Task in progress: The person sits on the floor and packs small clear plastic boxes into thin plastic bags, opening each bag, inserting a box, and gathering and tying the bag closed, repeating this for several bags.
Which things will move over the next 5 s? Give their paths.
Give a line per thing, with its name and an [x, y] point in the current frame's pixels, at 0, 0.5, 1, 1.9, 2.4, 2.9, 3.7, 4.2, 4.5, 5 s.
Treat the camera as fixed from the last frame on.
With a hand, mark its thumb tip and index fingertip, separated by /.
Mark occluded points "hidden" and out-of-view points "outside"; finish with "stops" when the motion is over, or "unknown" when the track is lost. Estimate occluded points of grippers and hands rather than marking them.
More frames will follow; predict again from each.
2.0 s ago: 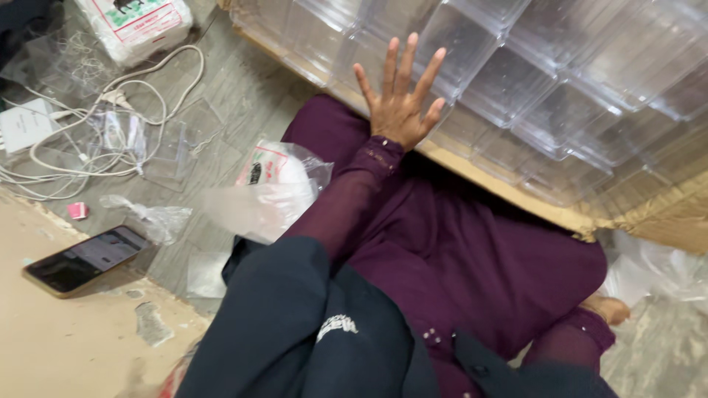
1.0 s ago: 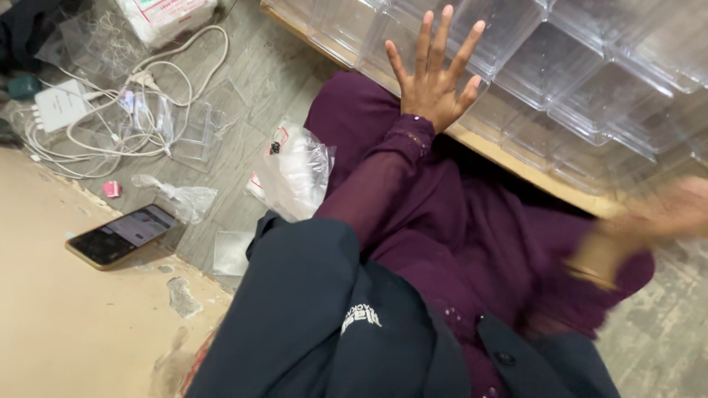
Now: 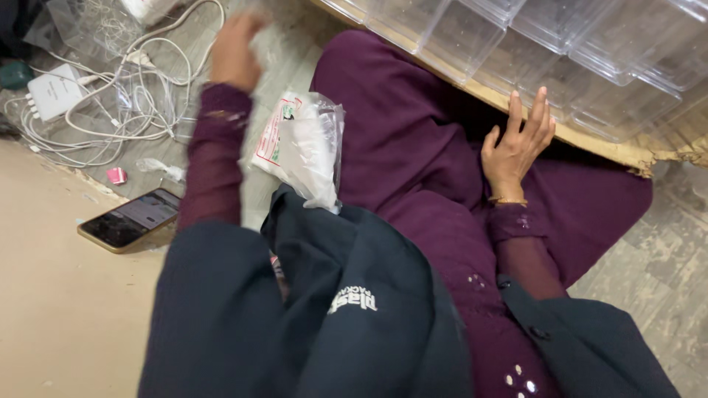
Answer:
printed pack of plastic bags: [301, 146] [314, 154] [376, 155] [361, 172] stops
thin clear plastic bag: hidden hidden hidden [490, 145] [509, 158] [510, 158] [482, 147] [432, 73] [439, 80] [503, 136]
small clear plastic box: hidden hidden hidden hidden hidden hidden [446, 43] [446, 43] [448, 52] [513, 120]
left hand: [245, 52]/[262, 25] [318, 140]/[307, 98] [363, 122]/[346, 97] [386, 119]/[388, 89] [475, 127]/[495, 94] [503, 94]/[515, 96] [468, 100]/[466, 119] [405, 21]/[413, 5] [409, 39]/[435, 3] [484, 79]/[492, 81]
right hand: [494, 128]/[515, 95] [497, 137]/[517, 102] [523, 107]/[517, 91] [517, 118]/[512, 116] [583, 152]/[579, 127] [548, 149]/[566, 120] [546, 124]/[529, 119] [487, 61]/[487, 45] [489, 77]/[490, 30] [557, 103]/[559, 93]

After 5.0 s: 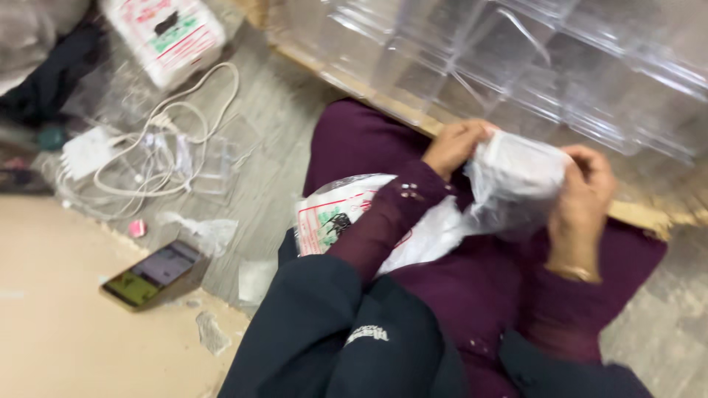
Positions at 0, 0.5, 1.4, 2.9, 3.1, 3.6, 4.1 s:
thin clear plastic bag: [511, 186] [518, 205] [570, 227] hidden hidden hidden hidden
small clear plastic box: [520, 171] [529, 202] [537, 240] hidden hidden hidden hidden
clear plastic box lid: [503, 53] [503, 53] [503, 53] [503, 53] [503, 53] [543, 125] [593, 177]
left hand: [489, 130]/[497, 130] [498, 137]/[503, 129] [541, 221]/[551, 229] [445, 90]/[443, 42] [446, 68]/[432, 18] [509, 134]/[518, 111] [541, 39]/[549, 39]
right hand: [563, 158]/[565, 149] [547, 171]/[539, 162] [559, 266]/[571, 211] [707, 293]/outside [587, 218]/[604, 206] [467, 155]/[578, 104] [600, 181]/[650, 141]

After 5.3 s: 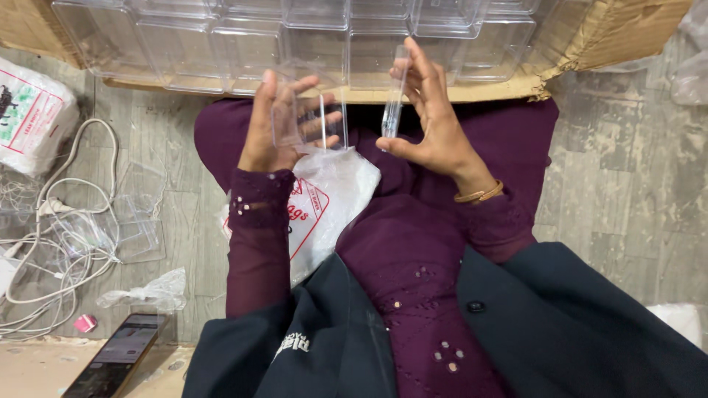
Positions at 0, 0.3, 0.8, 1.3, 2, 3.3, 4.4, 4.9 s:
clear plastic box lid: [394, 97] [377, 104] [377, 119] [385, 115] [393, 83] [394, 80] stops
small clear plastic box: [310, 113] [327, 115] [351, 118] [365, 112] [394, 73] stops
thin clear plastic bag: hidden hidden hidden hidden hidden hidden [358, 158] [372, 151]
left hand: [265, 77]/[316, 81] [300, 80]/[345, 87] [327, 83]/[363, 90] [335, 80]/[352, 70] [376, 94]/[362, 47] [374, 90]/[358, 57] [323, 127]/[325, 111] [362, 134]/[365, 98]
right hand: [376, 144]/[414, 42] [363, 159]/[389, 51] [362, 172]/[373, 67] [368, 161]/[387, 63] [399, 103]/[416, 54] [433, 98]/[430, 88] [367, 149]/[365, 138] [391, 127]/[391, 121]

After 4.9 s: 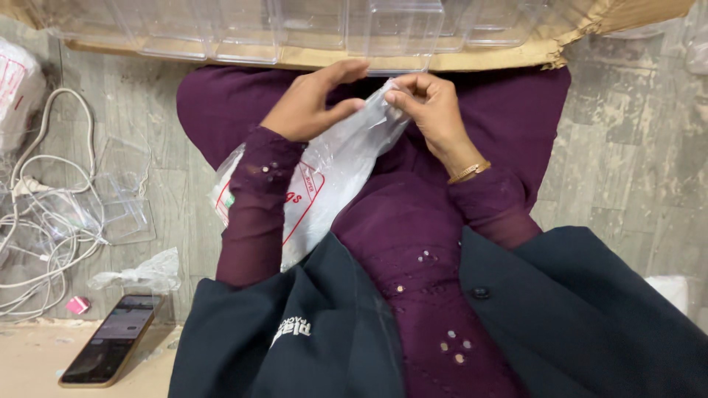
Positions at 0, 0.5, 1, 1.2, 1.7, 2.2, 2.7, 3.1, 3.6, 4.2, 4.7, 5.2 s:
small clear plastic box: [403, 39] [403, 39] [403, 39] [403, 39] [403, 39] [412, 67] [414, 78] [427, 158] [571, 123] [646, 59] stops
thin clear plastic bag: [371, 124] [392, 99] [405, 101] [404, 104] [428, 104] [417, 89] [422, 91] [427, 140] [572, 120] [646, 56] stops
thin clear plastic bag: hidden hidden hidden hidden hidden hidden hidden hidden [403, 128] [436, 90] [453, 70] [468, 7]
left hand: [361, 105]/[364, 65] [388, 73]/[394, 53] [395, 76]/[407, 72] [402, 81]/[410, 75] [369, 63]/[350, 76] [368, 46]/[375, 34] [367, 65]/[365, 61] [432, 41]/[426, 41] [421, 41]/[430, 52] [428, 8]/[443, 8] [413, 34]/[413, 44] outside
right hand: [392, 96]/[392, 90] [416, 71]/[408, 68] [445, 42]/[437, 34] [442, 41]/[434, 36] [488, 50]/[475, 53] [454, 51]/[451, 32] [436, 66]/[440, 54] [466, 115]/[446, 108] [608, 124]/[603, 121] [446, 72]/[448, 64] [491, 44]/[479, 71] outside

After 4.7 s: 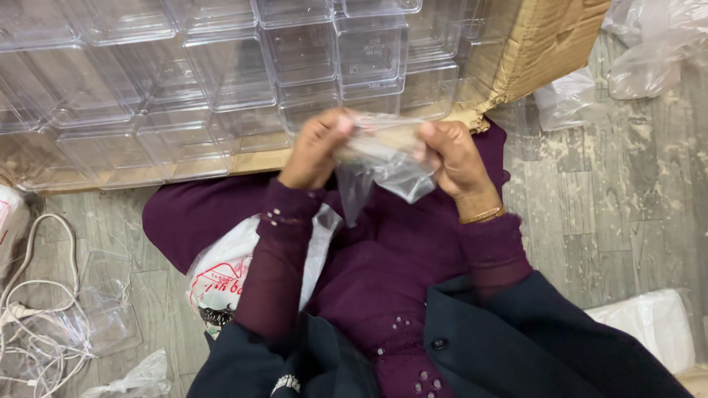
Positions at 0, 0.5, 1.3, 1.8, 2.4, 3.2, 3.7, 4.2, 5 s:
thin clear plastic bag: [382, 160] [386, 104] [355, 141] [209, 105] [252, 137] [299, 130] stops
small clear plastic box: hidden hidden hidden hidden [294, 178] [327, 179] [333, 181] [339, 186] [363, 200]
clear plastic box lid: hidden hidden [387, 118] [389, 131] [393, 109] [358, 179] [359, 180] [362, 186] [384, 197]
left hand: [347, 128]/[351, 134] [331, 48]/[326, 26] [319, 110]/[329, 107] [295, 158]/[287, 129] [243, 161]/[270, 130] [297, 142]/[338, 140] [312, 143]/[347, 138] [323, 148]/[351, 150] [376, 227]/[379, 159]
right hand: [420, 122]/[415, 145] [429, 57]/[415, 36] [383, 152]/[399, 101] [390, 172]/[408, 143] [361, 121]/[411, 73] [363, 227]/[361, 123] [358, 233]/[355, 132] [359, 236]/[358, 139] [389, 237]/[381, 140]

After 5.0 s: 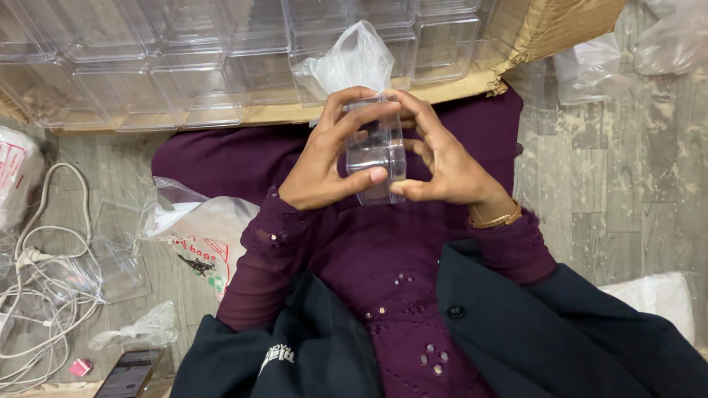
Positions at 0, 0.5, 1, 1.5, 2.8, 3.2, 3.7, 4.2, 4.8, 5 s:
thin clear plastic bag: [348, 66] [348, 66] [366, 145] [415, 194] [487, 115] [593, 72] [595, 52] stops
small clear plastic box: [373, 149] [379, 154] [391, 73] [400, 74] [487, 118] [590, 76] [595, 54] stops
clear plastic box lid: [394, 149] [394, 154] [394, 82] [401, 83] hidden hidden hidden hidden hidden hidden
small clear plastic box: hidden hidden hidden hidden hidden [243, 21] [261, 28] [279, 97] [290, 89] [290, 89]
clear plastic box lid: hidden hidden hidden hidden hidden hidden hidden [355, 69] [406, 70] [404, 66]
left hand: [385, 175]/[391, 107] [393, 157]/[388, 100] [332, 139]/[342, 134] [356, 144]/[368, 150] [409, 71]/[410, 49] [216, 51]/[200, 20] [275, 45]/outside [283, 110]/[218, 66] [74, 31]/outside unknown
right hand: [397, 192]/[395, 93] [391, 179]/[400, 90] [370, 82]/[419, 36] [494, 163]/[475, 177] [546, 106]/[526, 92] [612, 85]/[596, 78] [464, 52]/[469, 31] [385, 71]/[389, 48] [394, 107]/[417, 45] [396, 103]/[418, 40]

